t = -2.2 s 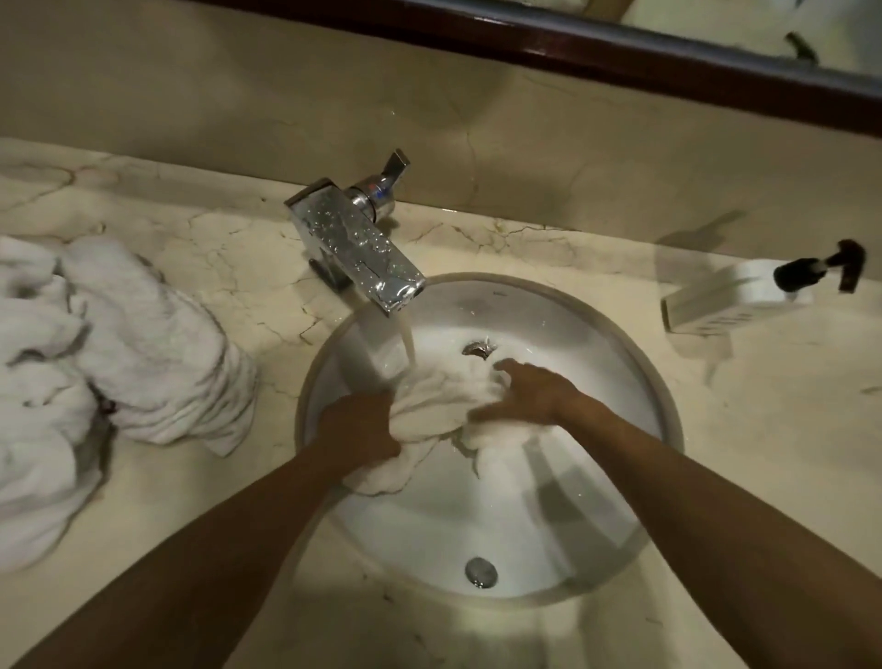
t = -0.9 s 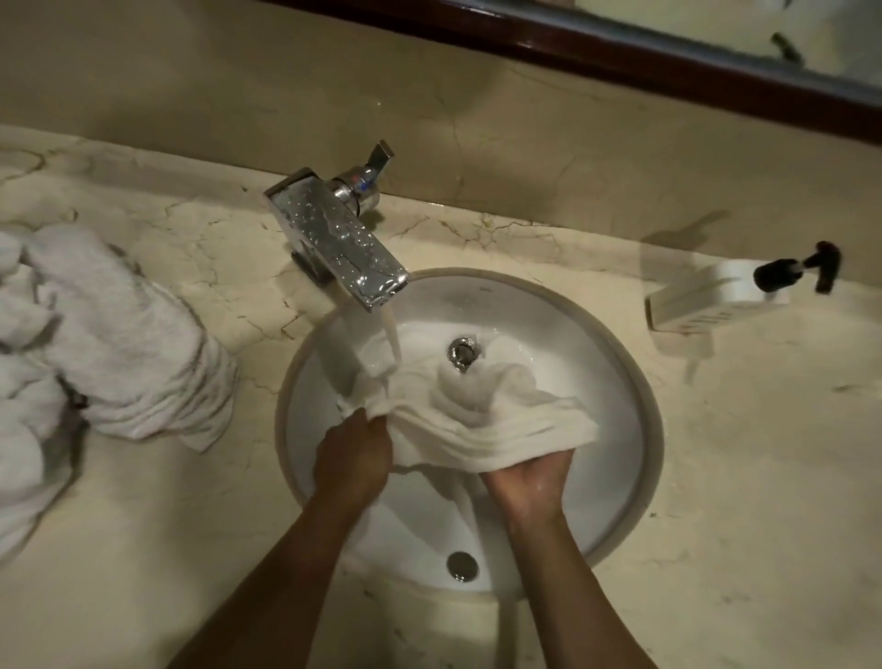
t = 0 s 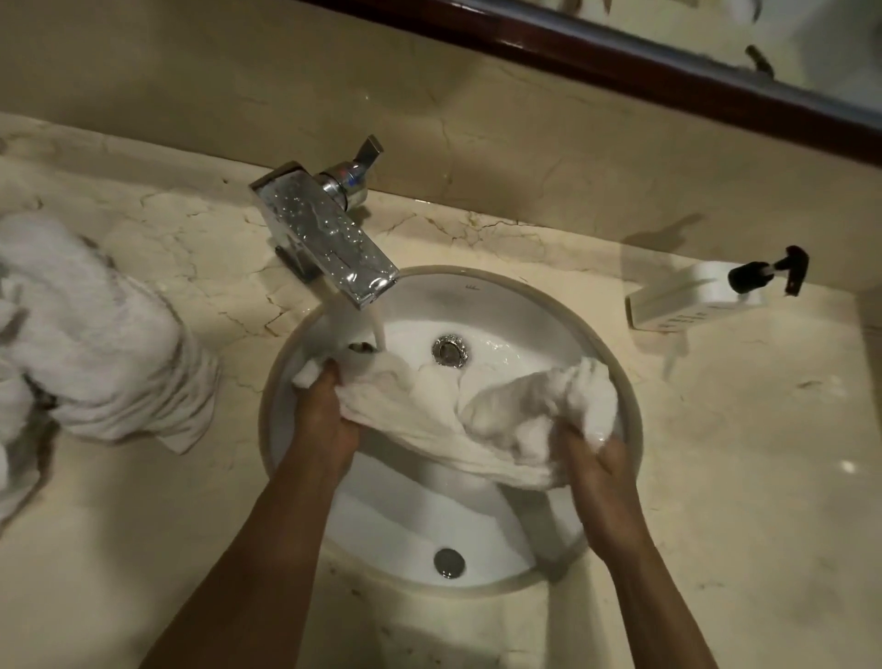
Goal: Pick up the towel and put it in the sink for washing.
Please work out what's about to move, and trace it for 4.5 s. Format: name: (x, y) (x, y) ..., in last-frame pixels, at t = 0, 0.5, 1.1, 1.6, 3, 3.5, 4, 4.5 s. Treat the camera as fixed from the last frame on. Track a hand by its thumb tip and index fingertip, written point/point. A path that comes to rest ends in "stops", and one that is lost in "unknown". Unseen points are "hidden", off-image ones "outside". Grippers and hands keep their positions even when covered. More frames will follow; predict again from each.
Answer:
wet white towel: (469, 425) (367, 362) (364, 344) (368, 365) (412, 384) (363, 348) (385, 344) (365, 384)
left hand: (346, 361)/(355, 356) (374, 352)/(389, 356) (377, 377)/(388, 375) (376, 347)/(377, 353) (370, 357)/(370, 359) unknown
right hand: (555, 422)/(537, 421) (383, 357)/(361, 372) (386, 316)/(352, 336) (387, 318)/(355, 334) (403, 390)/(393, 386) (391, 325)/(361, 336) (365, 315)/(333, 329) (407, 334)/(393, 342)

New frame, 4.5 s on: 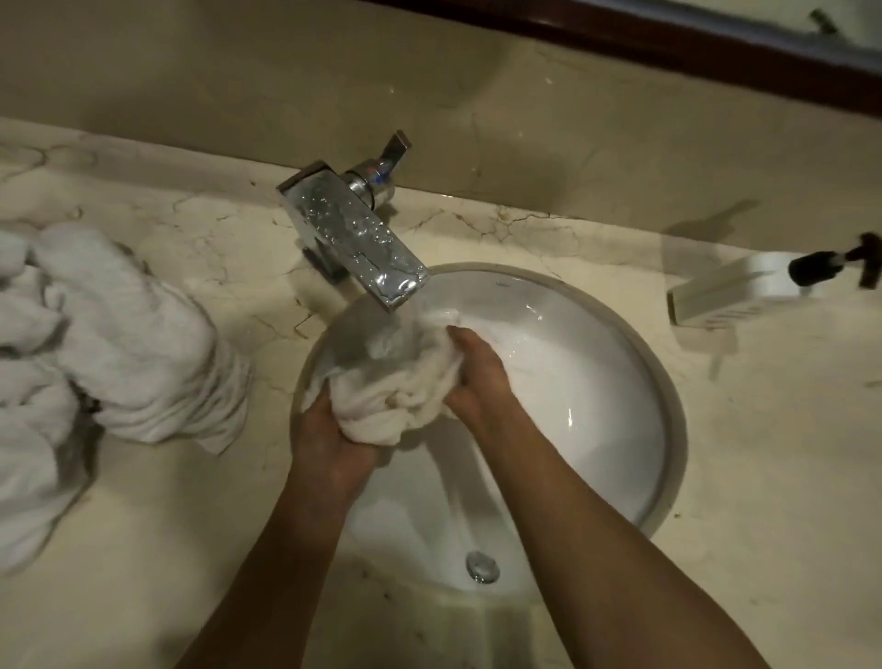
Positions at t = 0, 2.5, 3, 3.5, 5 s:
wet white towel: (395, 383) (392, 383) (465, 382) (478, 408) (416, 369)
right hand: (437, 332)/(423, 340) (404, 332)/(390, 345) (567, 344)/(519, 336) (609, 400)/(614, 394) (416, 306)/(393, 325)

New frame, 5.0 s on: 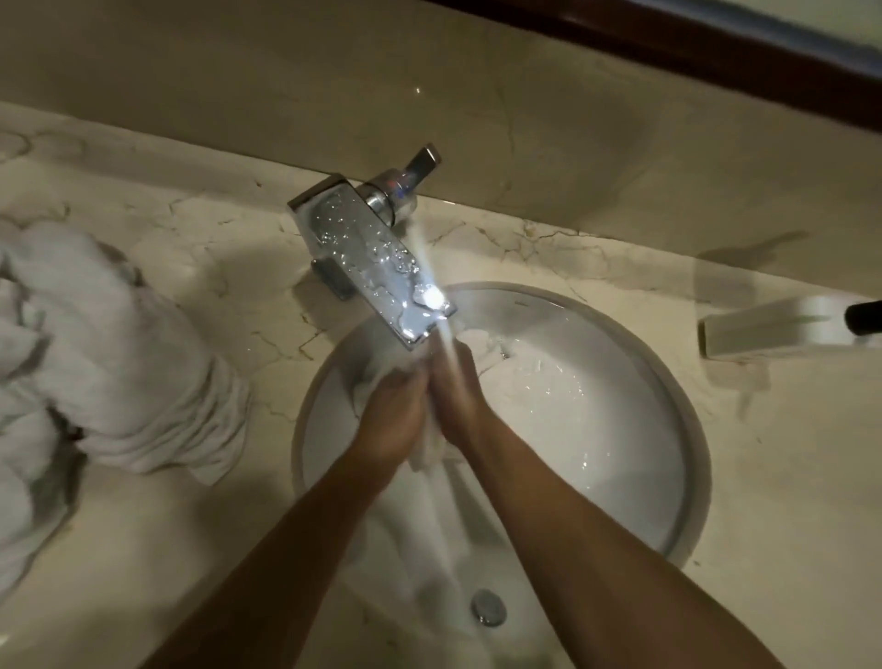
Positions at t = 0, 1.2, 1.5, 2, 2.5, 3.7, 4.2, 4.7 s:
wet white towel: (425, 393) (434, 444) (388, 438) (474, 482) outside (467, 438) (492, 446) (418, 433)
left hand: (415, 377)/(426, 386) (459, 484)/(474, 448) (413, 434)/(407, 443) (381, 470)/(354, 456) unknown
right hand: (428, 327)/(403, 346) (446, 480)/(453, 440) (454, 477)/(474, 461) (603, 418)/(642, 442) unknown

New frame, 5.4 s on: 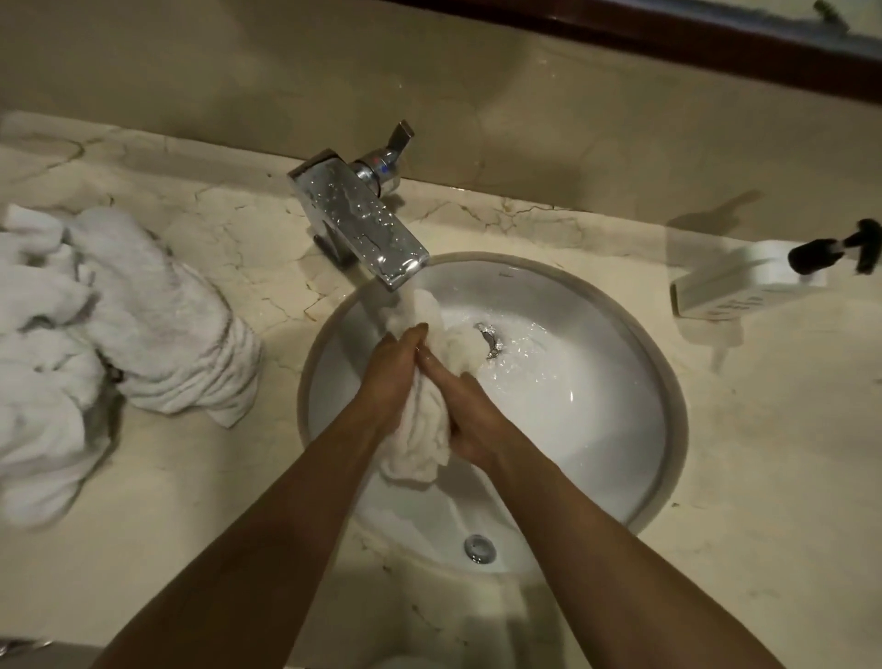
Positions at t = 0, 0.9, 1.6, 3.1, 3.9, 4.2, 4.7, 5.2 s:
wet white towel: (423, 407) (418, 401) (437, 393) (432, 343) (425, 362) (424, 392) (441, 417) (441, 391)
left hand: (423, 324)/(433, 337) (395, 360)/(388, 376) (400, 359)/(402, 363) (421, 366)/(410, 360) (422, 360)/(418, 359) (418, 348)/(412, 356) (439, 348)/(428, 357) (407, 329)/(400, 341)
right hand: (414, 348)/(400, 360) (428, 374)/(418, 384) (476, 370)/(480, 387) (434, 357)/(445, 339) (430, 366)/(438, 369) (427, 330)/(432, 347) (459, 354)/(467, 356) (500, 322)/(483, 348)

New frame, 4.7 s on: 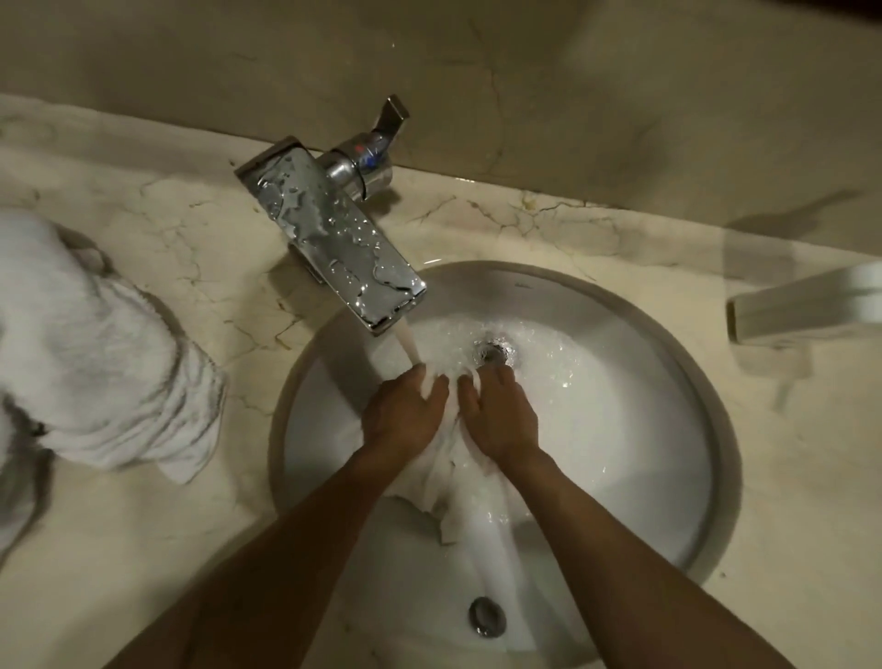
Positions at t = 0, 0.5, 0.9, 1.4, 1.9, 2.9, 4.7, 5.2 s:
wet white towel: (444, 448) (444, 435) (454, 490) (457, 466) (463, 498) (413, 460) hidden hidden
left hand: (442, 370)/(430, 376) (402, 358)/(395, 370) (386, 446)/(384, 451) (394, 486)/(400, 471) (392, 483)/(400, 479) (361, 483)/(347, 478) unknown
right hand: (465, 374)/(474, 373) (518, 354)/(496, 384) (528, 442)/(506, 491) (565, 463)/(566, 512) (548, 510)/(578, 542) (481, 444)/(496, 403) unknown

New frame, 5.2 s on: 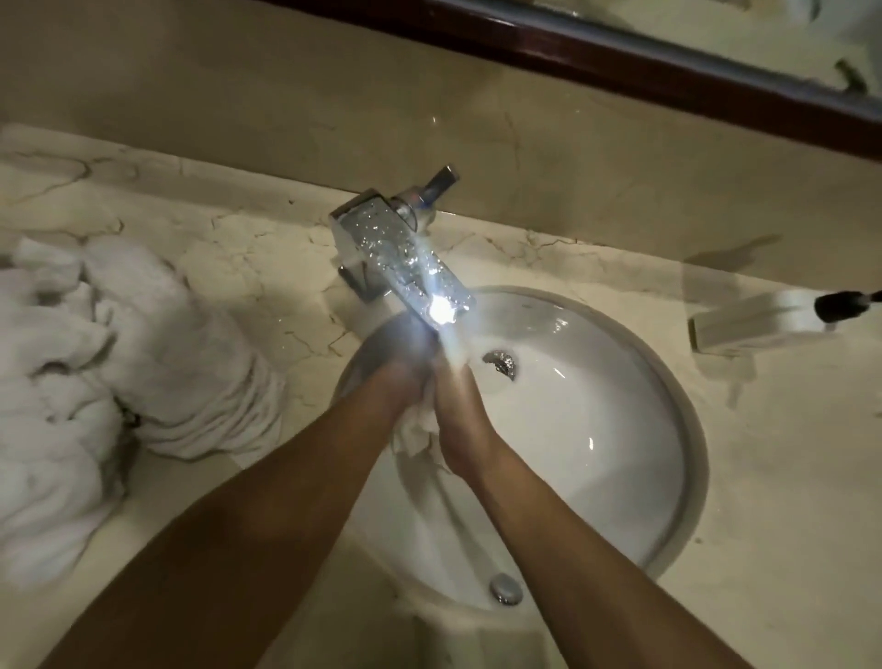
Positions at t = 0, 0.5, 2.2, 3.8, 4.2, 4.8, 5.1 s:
wet white towel: hidden (442, 409) (478, 420) hidden (427, 404) (525, 468) (533, 485)

